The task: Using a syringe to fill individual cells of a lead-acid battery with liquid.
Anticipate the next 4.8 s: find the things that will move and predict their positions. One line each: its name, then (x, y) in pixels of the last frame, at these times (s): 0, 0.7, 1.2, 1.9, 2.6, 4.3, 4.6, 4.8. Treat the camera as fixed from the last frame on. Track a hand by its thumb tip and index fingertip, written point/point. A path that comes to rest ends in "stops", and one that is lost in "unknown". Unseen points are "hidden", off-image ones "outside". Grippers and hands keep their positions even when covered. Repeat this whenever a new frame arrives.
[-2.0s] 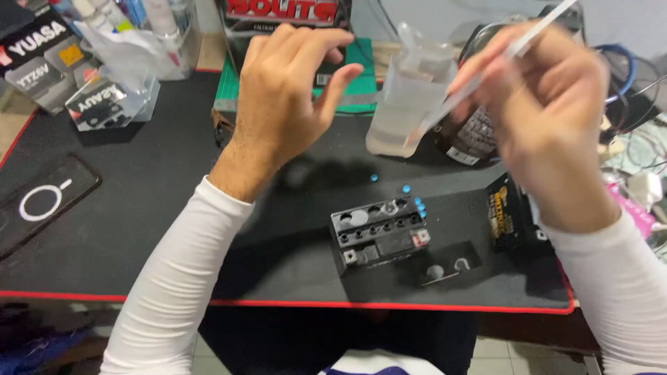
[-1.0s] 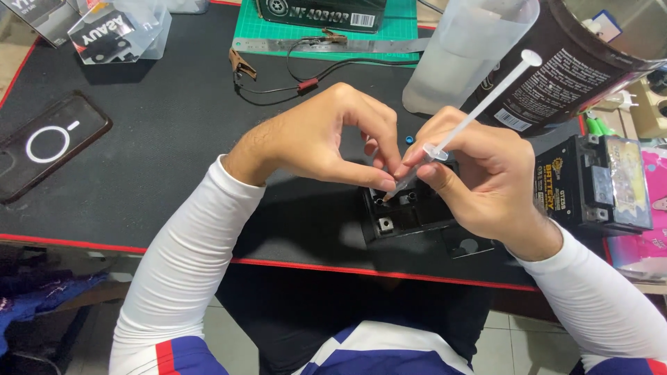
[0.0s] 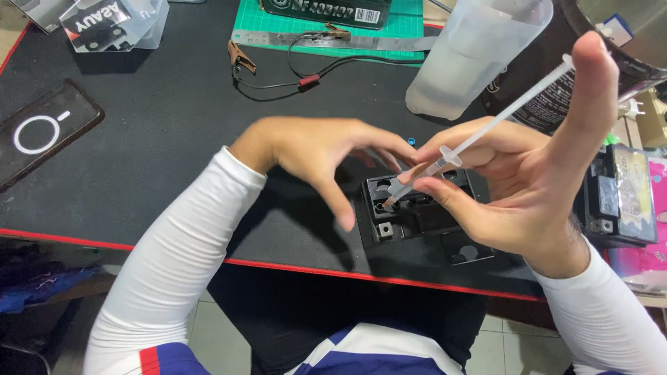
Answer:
clear plastic syringe: (452, 154) (455, 162) (455, 162) (450, 160) (449, 164) (435, 176) (466, 173) (458, 174)
left hand: (348, 229)/(424, 158) (361, 256)/(428, 175) (362, 257)/(430, 179) (361, 256)/(430, 175) (361, 258)/(429, 177) (409, 209)/(401, 201) stops
right hand: (418, 176)/(610, 62) (425, 174)/(466, 129) (424, 180)/(551, 86) (425, 184)/(516, 100) (422, 183)/(491, 123) (472, 152)/(473, 148) (598, 142)/(576, 124) (505, 155)/(511, 151)

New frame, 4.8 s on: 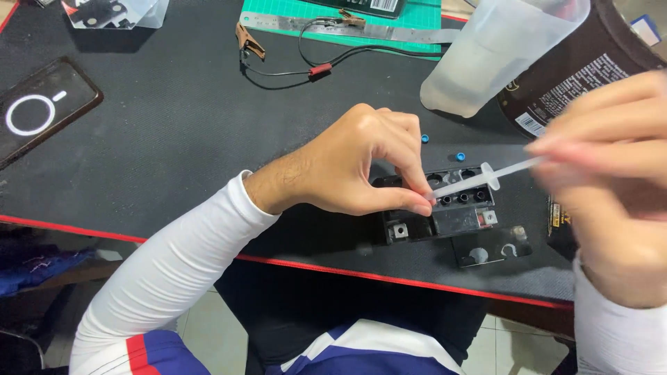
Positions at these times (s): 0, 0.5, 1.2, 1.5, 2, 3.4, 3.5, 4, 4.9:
clear plastic syringe: (486, 177) (492, 178) (492, 179) (491, 178) (486, 176) (484, 187) (489, 184) (483, 189) (469, 187)
right hand: (536, 160)/(544, 155) (529, 163)/(546, 168) (579, 156)/(605, 140) (625, 160)/(643, 118) (585, 162)/(580, 140) (528, 179)/(542, 181) (604, 159)/(606, 146) (519, 178)/(549, 192) (498, 175)/(520, 180)

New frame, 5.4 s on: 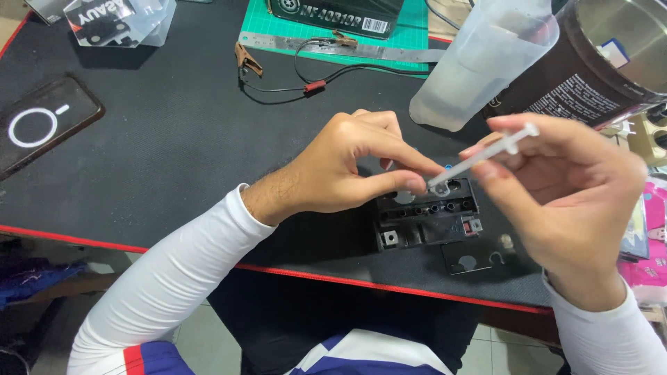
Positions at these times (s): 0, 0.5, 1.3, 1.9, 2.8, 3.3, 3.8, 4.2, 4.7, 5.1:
clear plastic syringe: (479, 157) (532, 134) (627, 100) hidden hidden hidden outside outside outside outside
left hand: (425, 185)/(439, 176) (414, 172)/(418, 168) (441, 155)/(457, 118) outside outside outside outside outside outside outside
right hand: (475, 159)/(494, 124) (552, 128)/(564, 94) (643, 98)/outside outside (537, 11)/outside (533, 5)/(543, 0) (519, 28)/(529, 9) (517, 24)/(527, 24) (523, 22)/(532, 20) (523, 22)/(534, 22)

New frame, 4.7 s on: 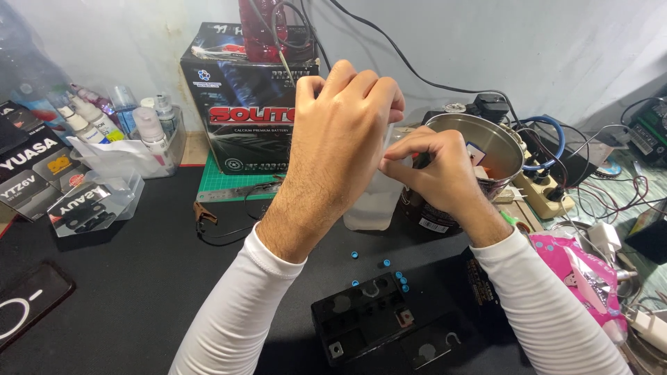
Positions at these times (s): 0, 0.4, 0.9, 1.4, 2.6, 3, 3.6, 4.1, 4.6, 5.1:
left hand: (377, 111)/(385, 114) (378, 108)/(385, 115) (382, 103)/(387, 114) (381, 103)/(388, 114) (388, 97)/(389, 113) (386, 96)/(388, 109) (367, 97)/(378, 107) (375, 93)/(379, 106) (379, 86)/(378, 103) (385, 89)/(381, 101)
right hand: (379, 165)/(383, 164) (379, 165)/(384, 165) (381, 164)/(385, 164) (381, 163)/(387, 164) (384, 159)/(392, 163) (381, 160)/(387, 154) (382, 160)/(376, 146) (377, 161)/(385, 155) (383, 156)/(387, 151) (385, 155)/(389, 150)

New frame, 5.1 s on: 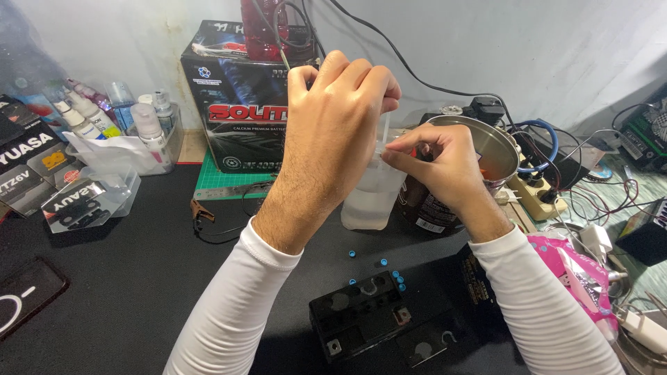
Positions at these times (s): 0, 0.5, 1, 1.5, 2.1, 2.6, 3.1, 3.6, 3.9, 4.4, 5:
clear plastic syringe: (380, 149) (380, 151) (380, 151) (380, 150) (381, 149) (381, 149) (381, 151) (384, 147) (393, 137) (425, 114) (432, 113)
left hand: (387, 89)/(383, 99) (383, 90)/(382, 102) (384, 88)/(382, 101) (385, 88)/(381, 102) (384, 88)/(382, 101) (385, 87)/(382, 102) (383, 88)/(382, 102) (395, 87)/(392, 100) (424, 96)/(401, 54) (423, 90)/(398, 52) (422, 84)/(398, 54)
right hand: (384, 155)/(388, 149) (385, 152)/(385, 150) (385, 152)/(386, 150) (386, 151)/(386, 149) (386, 152)/(386, 148) (386, 152)/(386, 149) (380, 160)/(380, 147) (381, 158)/(382, 149) (388, 147)/(394, 141) (418, 121)/(420, 116) (423, 117)/(430, 113)

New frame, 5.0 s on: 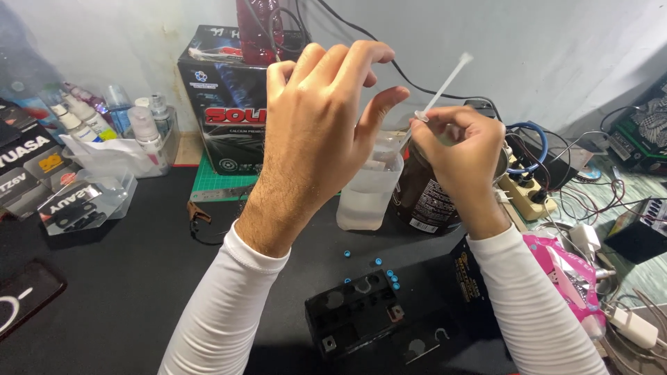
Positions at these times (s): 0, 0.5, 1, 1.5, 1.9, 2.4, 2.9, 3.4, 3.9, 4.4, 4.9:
clear plastic syringe: (422, 116) (409, 200) (386, 266) (385, 273) (381, 279) (378, 277) (390, 279) (389, 279) (391, 279) (381, 277) (380, 277)
left hand: (409, 88)/(387, 61) (347, 201)/(342, 187) (322, 244)/(317, 235) (322, 251)/(318, 240) (294, 326)/(333, 273) (329, 371)/(343, 282) (326, 361)/(344, 283) stops
right hand: (414, 120)/(421, 116) (401, 210)/(424, 170) (379, 271)/(452, 212) (378, 282)/(423, 224) (372, 288)/(397, 240) (379, 285)/(410, 241) (373, 280)/(381, 277) (374, 280)/(381, 276) (376, 283)/(387, 279) (382, 284)/(406, 237) (378, 286)/(402, 246)

